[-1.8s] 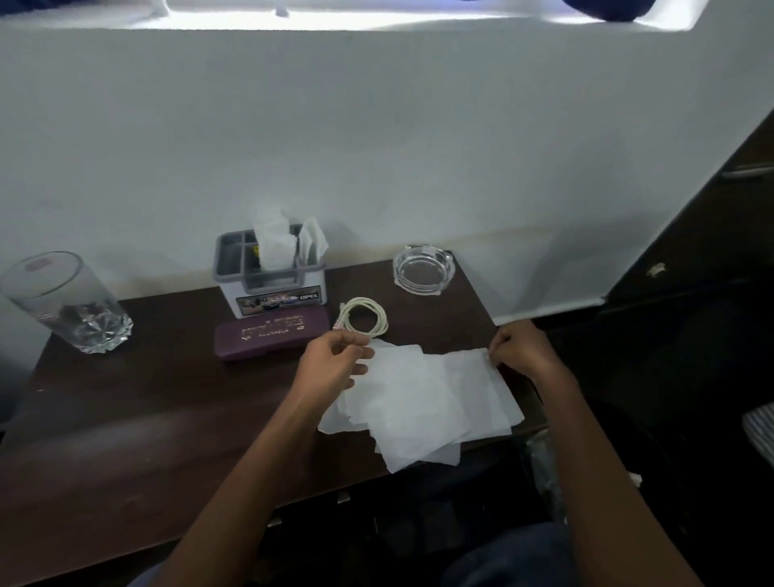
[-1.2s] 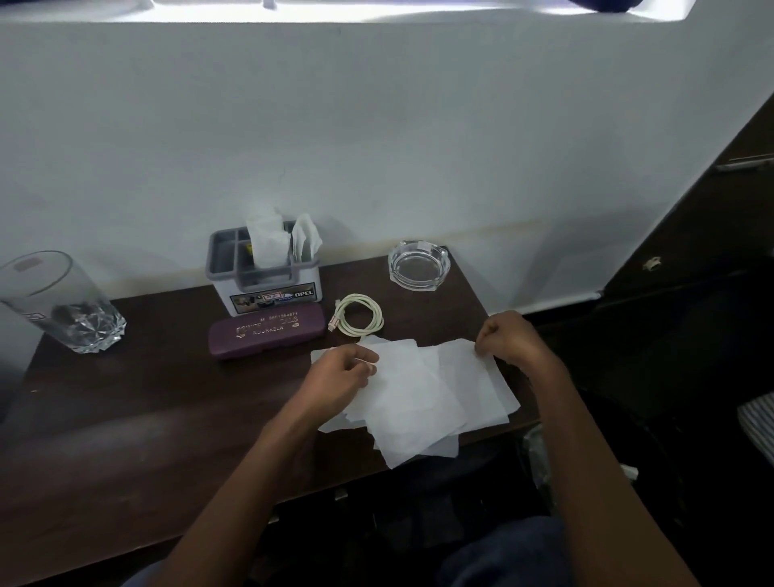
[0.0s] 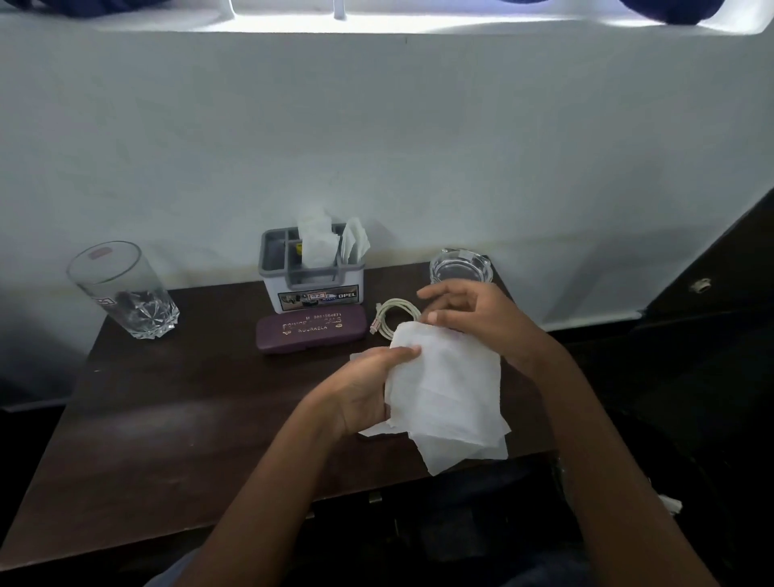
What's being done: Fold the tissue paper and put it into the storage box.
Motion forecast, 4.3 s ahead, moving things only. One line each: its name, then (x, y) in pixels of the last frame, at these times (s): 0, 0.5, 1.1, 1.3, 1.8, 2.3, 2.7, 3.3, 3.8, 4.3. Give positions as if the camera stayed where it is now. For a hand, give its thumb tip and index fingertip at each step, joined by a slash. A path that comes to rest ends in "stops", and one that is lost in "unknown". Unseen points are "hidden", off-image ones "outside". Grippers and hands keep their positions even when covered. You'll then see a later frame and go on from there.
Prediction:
stack of white tissues: (445, 378) (440, 357) (454, 335) (442, 319) (428, 338) (426, 372) (400, 334) (331, 320) (350, 327) (377, 315)
left hand: (424, 351)/(438, 357) (402, 330)/(420, 334) (388, 321)/(411, 324) (391, 322)/(418, 322) (395, 308)/(425, 319) (419, 353)/(434, 326) (390, 316)/(404, 320) (311, 301)/(311, 303) (337, 308)/(339, 311) (356, 302)/(380, 295)
right hand: (426, 316)/(416, 297) (463, 343)/(450, 304) (514, 298)/(515, 288) (473, 284)/(472, 267) (453, 307)/(445, 298) (431, 354)/(410, 310) (416, 314)/(416, 298) (442, 354)/(437, 354) (450, 299)/(457, 293) (415, 283)/(426, 276)

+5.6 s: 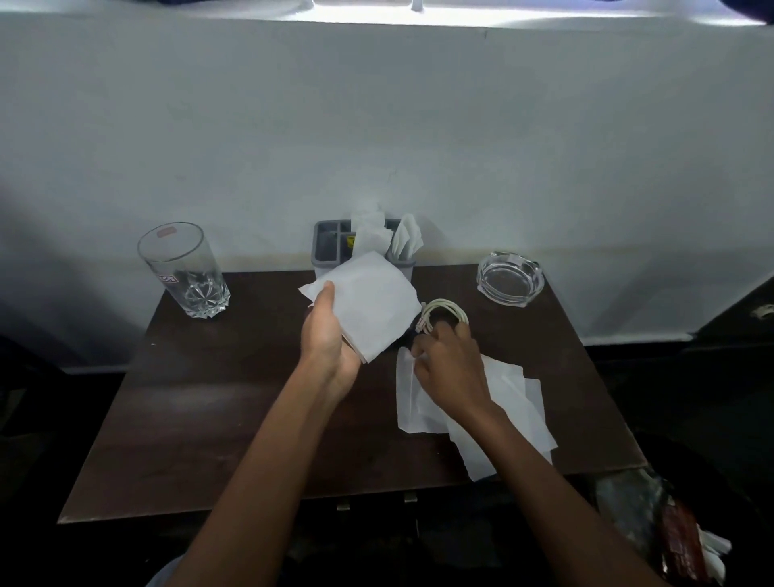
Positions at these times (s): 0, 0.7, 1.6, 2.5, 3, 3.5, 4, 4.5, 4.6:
stack of white tissues: (366, 303) (423, 340) (450, 377) (442, 317) (436, 319) (393, 287) (348, 224) (324, 234) (324, 234)
left hand: (335, 281)/(352, 281) (402, 314)/(410, 319) (444, 375)/(461, 358) (405, 318)/(409, 305) (403, 315)/(407, 315) (355, 307)/(355, 291) (305, 300)/(306, 286) (315, 303)/(324, 289) (329, 306)/(340, 291)
right hand: (423, 354)/(416, 351) (445, 323)/(441, 299) (436, 331)/(429, 280) (463, 303)/(466, 276) (485, 298)/(467, 294) (425, 278)/(432, 264) (376, 211)/(372, 195) (344, 241)/(338, 229) (386, 257)/(383, 251)

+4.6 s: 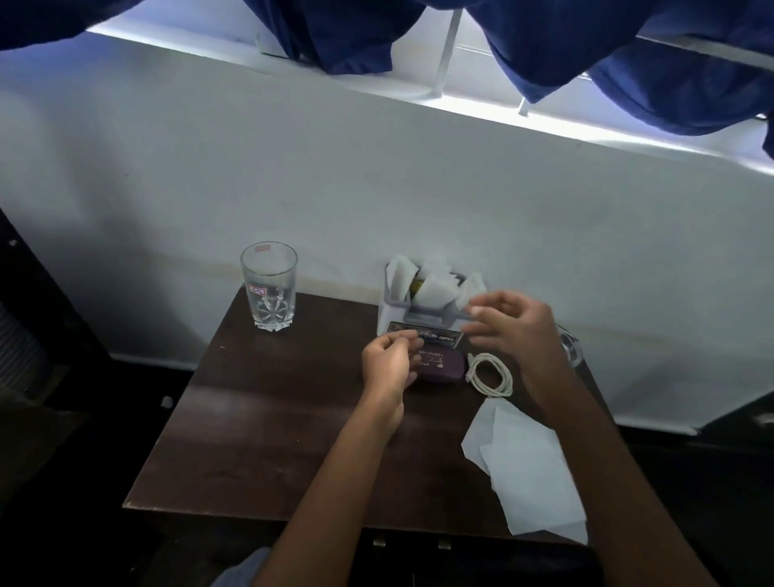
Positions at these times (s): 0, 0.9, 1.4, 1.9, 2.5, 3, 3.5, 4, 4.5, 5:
stack of white tissues: (528, 470) (528, 470) (533, 463) (510, 441) (527, 421) (491, 382) (474, 381) (487, 396) (490, 408) (440, 378)
left hand: (403, 343)/(419, 333) (489, 423)/(501, 424) (488, 422)/(501, 427) (519, 396)/(510, 411) (491, 405)/(506, 388) (485, 391)/(465, 353) (471, 372)/(469, 357) (488, 373)/(497, 350) (508, 383)/(518, 386) (448, 353)/(448, 357)
right hand: (472, 312)/(471, 306) (548, 439)/(542, 440) (563, 435)/(569, 429) (538, 419)/(542, 407) (576, 388)/(594, 381) (531, 389)/(533, 359) (517, 392)/(516, 360) (514, 380)/(519, 347) (510, 383)/(520, 347) (553, 441)/(549, 436)

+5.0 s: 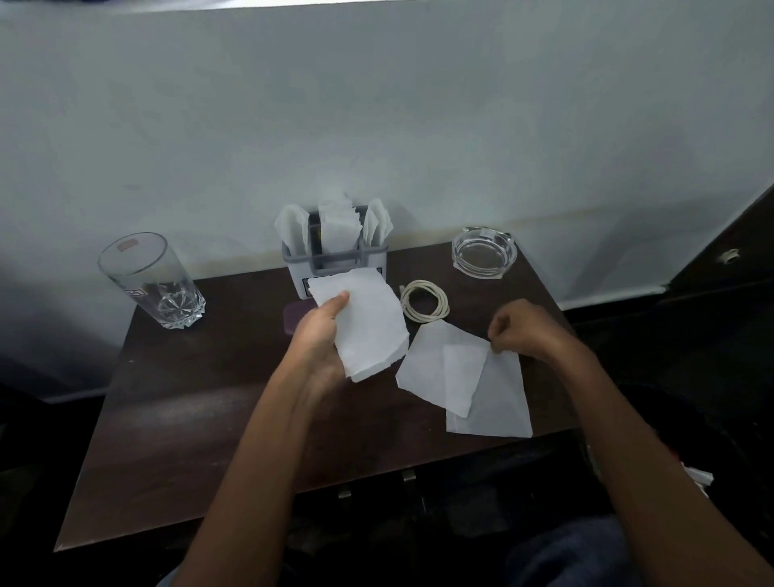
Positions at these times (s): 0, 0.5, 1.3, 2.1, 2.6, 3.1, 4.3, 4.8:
stack of white tissues: (365, 322) (370, 329) (404, 338) (378, 333) (363, 328) (409, 344) (414, 311) (404, 316)
left hand: (354, 295)/(362, 298) (360, 303)/(366, 304) (403, 303)/(426, 308) (366, 304)/(377, 311) (354, 299)/(366, 303) (372, 283)/(421, 306) (394, 316)/(395, 299) (377, 312)/(397, 300)
right hand: (496, 347)/(489, 343) (537, 338)/(530, 330) (448, 292)/(439, 279) (476, 324)/(470, 321) (462, 349)/(462, 332) (421, 309)/(402, 281) (430, 301)/(435, 258) (437, 302)/(436, 289)

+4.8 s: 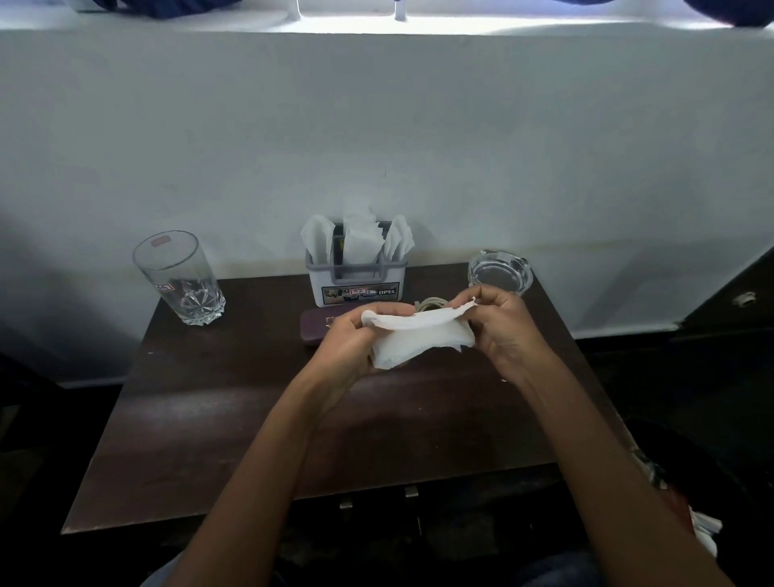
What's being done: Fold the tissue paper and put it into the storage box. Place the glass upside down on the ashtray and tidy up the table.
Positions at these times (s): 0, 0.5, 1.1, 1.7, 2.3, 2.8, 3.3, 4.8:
stack of white tissues: (421, 332) (425, 327) (427, 326) (404, 323) (385, 248) (362, 248) (359, 255) (361, 256)
left hand: (394, 326)/(415, 315) (399, 333)/(399, 322) (407, 326)/(406, 307) (380, 325)/(376, 308) (293, 303)/(283, 293) (288, 307)/(294, 294) (297, 309)/(307, 297) (301, 301)/(313, 301)
right hand: (453, 321)/(454, 307) (473, 304)/(462, 294) (459, 273)/(438, 285) (444, 325)/(447, 308) (423, 229)/(416, 223) (368, 203)/(358, 203) (374, 229)/(359, 227) (235, 263)/(229, 241)

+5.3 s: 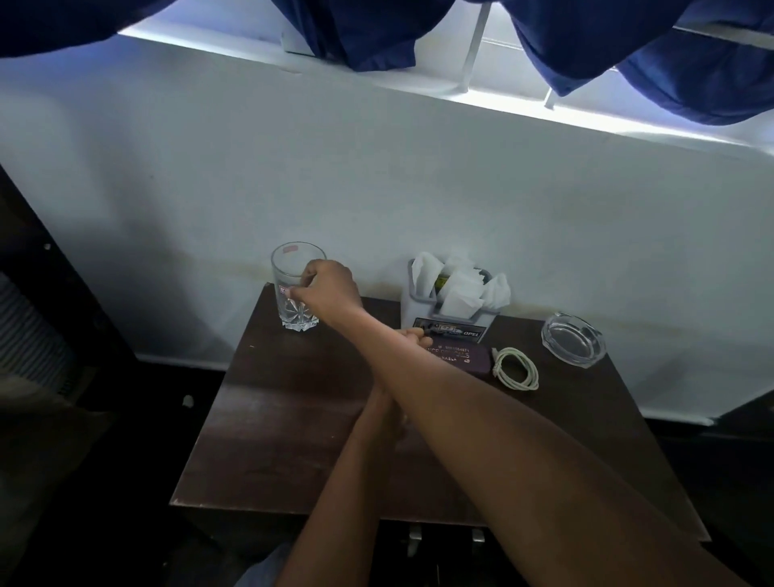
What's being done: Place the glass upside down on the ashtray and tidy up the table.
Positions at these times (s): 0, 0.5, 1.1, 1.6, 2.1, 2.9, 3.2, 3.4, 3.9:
clear drinking glass: (298, 286) (401, 251) (623, 303) (594, 320) (589, 317) (554, 312) (528, 309) stops
glass ashtray: (572, 340) (572, 340) (572, 340) (572, 340) (572, 340) (541, 338) (520, 336) stops
purple glasses case: (457, 356) (457, 356) (457, 356) (457, 356) (457, 356) (457, 356) (505, 350) (503, 357) (504, 367)
right hand: (289, 292)/(301, 292) (404, 262)/(418, 260) (620, 301)/(635, 297) (590, 321)/(605, 310) (610, 337)/(656, 326) (549, 345)/(562, 335) (527, 345)/(541, 329) (541, 359)/(552, 344) (537, 379)/(536, 377)

